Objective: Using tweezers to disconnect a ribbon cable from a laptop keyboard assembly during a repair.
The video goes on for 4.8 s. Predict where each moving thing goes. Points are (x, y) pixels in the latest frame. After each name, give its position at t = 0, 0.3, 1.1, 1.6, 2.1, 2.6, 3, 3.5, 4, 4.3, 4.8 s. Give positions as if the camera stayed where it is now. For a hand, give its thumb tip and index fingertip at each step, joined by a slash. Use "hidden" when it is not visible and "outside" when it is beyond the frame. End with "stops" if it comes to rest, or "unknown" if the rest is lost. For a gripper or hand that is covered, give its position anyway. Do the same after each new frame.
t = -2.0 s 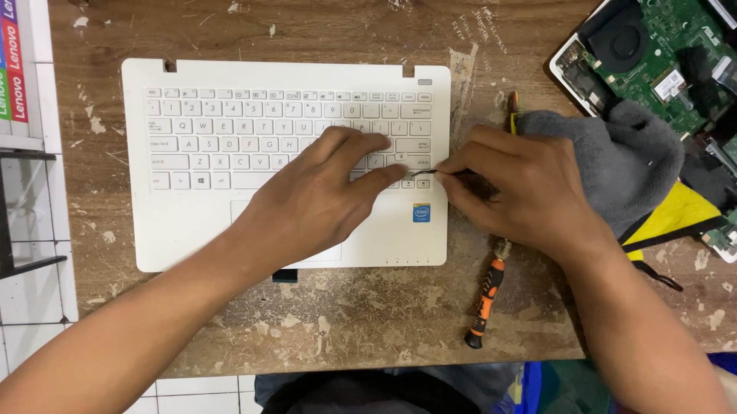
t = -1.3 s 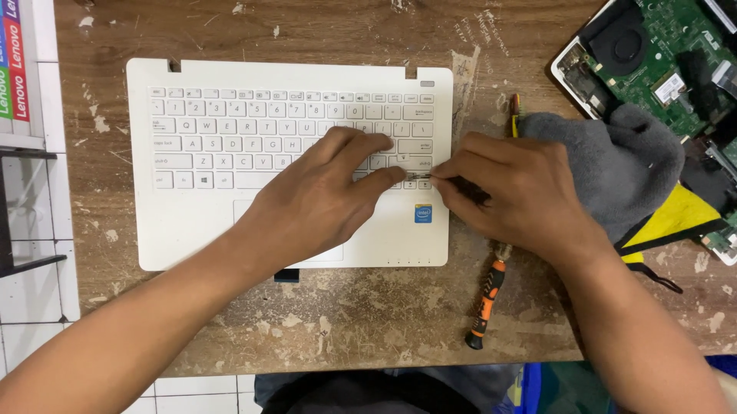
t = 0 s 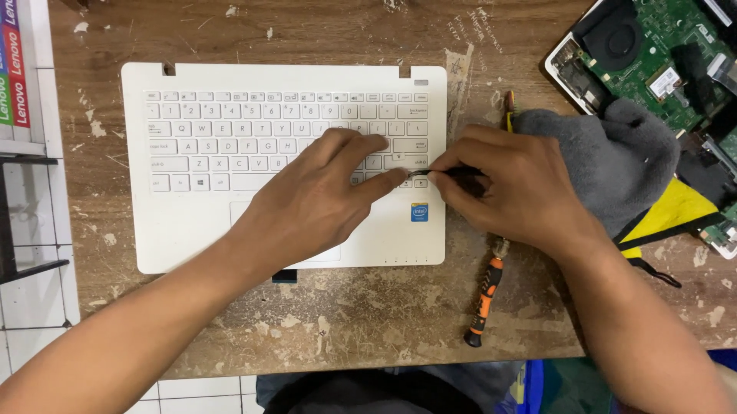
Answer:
left hand: (363, 184)/(401, 170) (363, 184)/(400, 170) (353, 177)/(396, 170) (356, 179)/(398, 169) (356, 181)/(400, 169) (359, 179)/(395, 173) (358, 180)/(397, 170) (361, 181)/(397, 172) (347, 175)/(395, 172) (359, 177)/(393, 172) (370, 179)/(393, 173)

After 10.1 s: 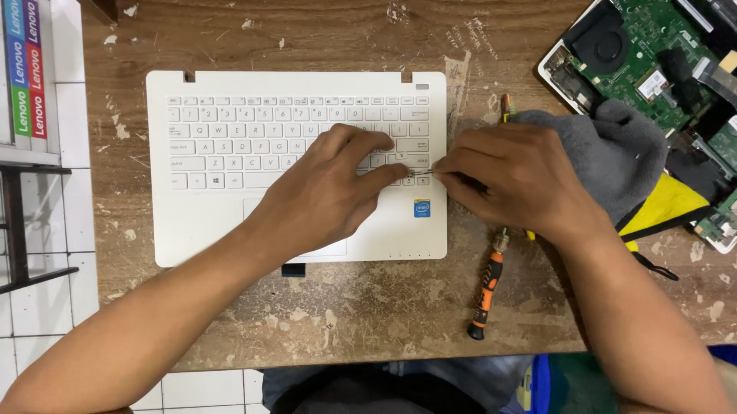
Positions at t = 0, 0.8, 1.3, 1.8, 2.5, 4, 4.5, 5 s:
black curved tweezers: (455, 174) (456, 175) (456, 171) (457, 165) (459, 159) (447, 165) (437, 177) (439, 177)
left hand: (382, 184)/(402, 169) (381, 184)/(401, 167) (384, 185)/(403, 166) (401, 183)/(404, 172) (402, 185)/(403, 182) (403, 179)/(405, 177) stops
right hand: (438, 165)/(441, 171) (435, 167)/(442, 170) (440, 163)/(441, 166) (436, 167)/(442, 171) (435, 162)/(433, 155) (417, 169)/(418, 159) (421, 166)/(413, 171) (424, 164)/(415, 167)

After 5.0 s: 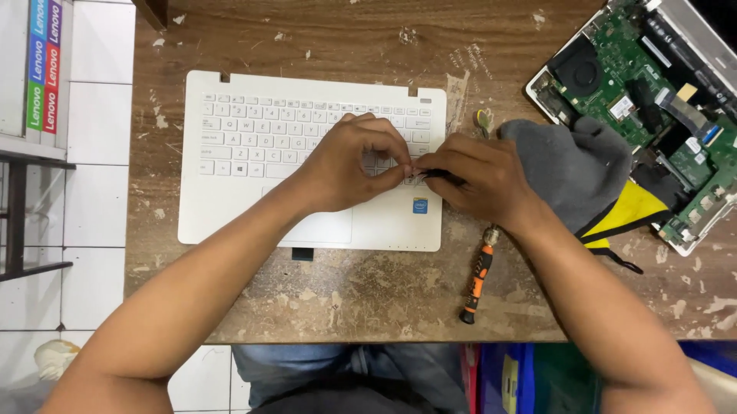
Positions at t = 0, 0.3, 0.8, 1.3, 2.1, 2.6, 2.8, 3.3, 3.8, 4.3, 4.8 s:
black curved tweezers: (439, 174) (438, 177) (437, 178) (450, 159) (444, 162) (445, 163) (444, 165) (451, 163) stops
left hand: (408, 170)/(409, 170) (409, 173)/(409, 173) (405, 172)/(408, 174) (406, 177)/(405, 178) (403, 177)/(403, 179) (404, 178)/(404, 181) (404, 178)/(402, 180) (413, 169)/(410, 172) (311, 67)/(355, 99) (402, 172)/(404, 156) (413, 174)/(412, 170)
right hand: (427, 162)/(419, 164) (426, 167)/(420, 169) (426, 166)/(423, 167) (434, 154)/(430, 159) (428, 159)/(427, 160) (430, 160)/(431, 164) (429, 160)/(434, 164) stops

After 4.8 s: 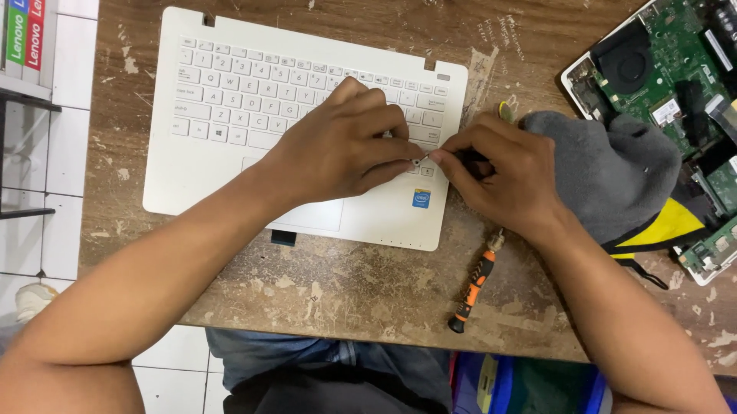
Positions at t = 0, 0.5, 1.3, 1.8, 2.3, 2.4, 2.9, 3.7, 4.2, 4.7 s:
black curved tweezers: (463, 154) (462, 153) (463, 144) (461, 147) (459, 147) (460, 147) (452, 175) (451, 176) (456, 171) (459, 165)
small white keycap: (424, 158) (420, 158) (418, 148) (418, 152) (415, 153) (415, 152) hidden hidden hidden (420, 175)
left hand: (418, 161)/(417, 156) (417, 167)/(411, 161) (414, 156)/(420, 146) (415, 160)/(417, 148) (414, 159)/(411, 154) (413, 158)/(410, 155) (411, 149)/(407, 153) (411, 153)/(408, 153) (412, 174)/(419, 162) (421, 175)/(411, 172)
right hand: (434, 149)/(449, 152) (432, 149)/(449, 152) (439, 139)/(449, 141) (437, 142)/(448, 144) (436, 144)/(448, 144) (437, 143)/(448, 144) (424, 171)/(443, 174) (423, 168)/(442, 171) (427, 169)/(447, 169) (435, 165)/(449, 164)

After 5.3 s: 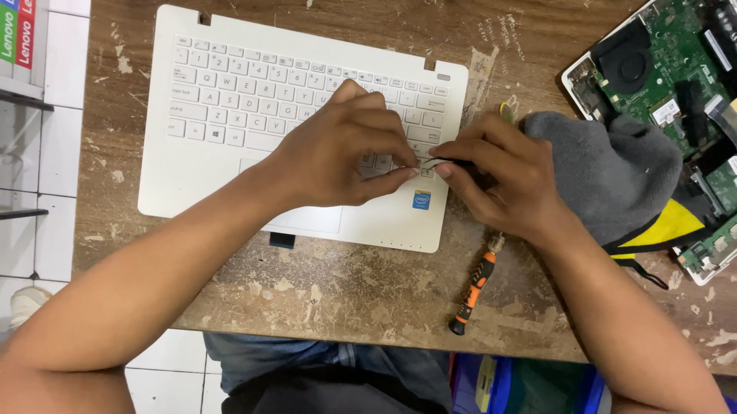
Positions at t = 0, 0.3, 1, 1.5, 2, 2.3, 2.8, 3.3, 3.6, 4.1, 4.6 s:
left hand: (419, 177)/(409, 172) (419, 176)/(413, 171) (420, 177)/(414, 170) (420, 176)/(417, 168) (419, 178)/(420, 169) (415, 174)/(415, 168) (418, 176)/(411, 170) (418, 179)/(420, 154) (423, 179)/(416, 161) (423, 170)/(415, 163) (418, 159)/(410, 161)

